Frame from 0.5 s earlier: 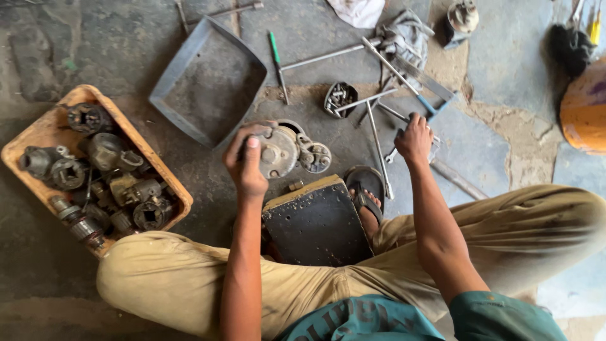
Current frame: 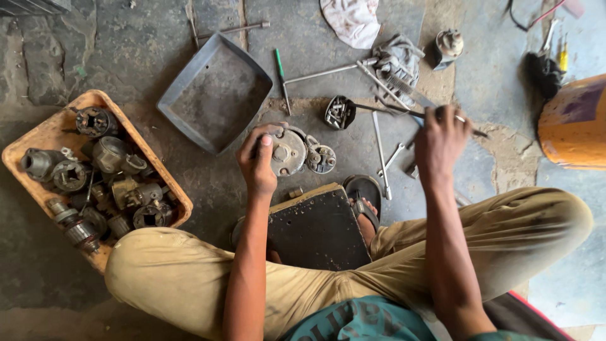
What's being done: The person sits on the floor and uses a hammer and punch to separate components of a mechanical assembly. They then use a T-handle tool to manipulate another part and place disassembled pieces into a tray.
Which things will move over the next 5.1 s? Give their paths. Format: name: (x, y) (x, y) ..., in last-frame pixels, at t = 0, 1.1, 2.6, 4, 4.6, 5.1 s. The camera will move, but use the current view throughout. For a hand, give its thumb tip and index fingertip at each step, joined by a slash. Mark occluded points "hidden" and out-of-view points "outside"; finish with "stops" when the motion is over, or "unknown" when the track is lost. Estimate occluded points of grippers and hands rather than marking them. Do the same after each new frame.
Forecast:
dark T-handle socket wrench: (421, 116) (470, 77) (415, 50) (342, 72) (339, 66) (324, 66)
left hand: (265, 136)/(277, 129) (349, 180)/(358, 168) (353, 192)/(340, 173) (298, 119)/(289, 104) (301, 111)/(287, 103) (300, 111)/(286, 104)
right hand: (435, 122)/(427, 111) (469, 89)/(487, 93) (417, 40)/(424, 30) (324, 89)/(308, 83) (322, 91)/(310, 87) (275, 96)/(325, 27)

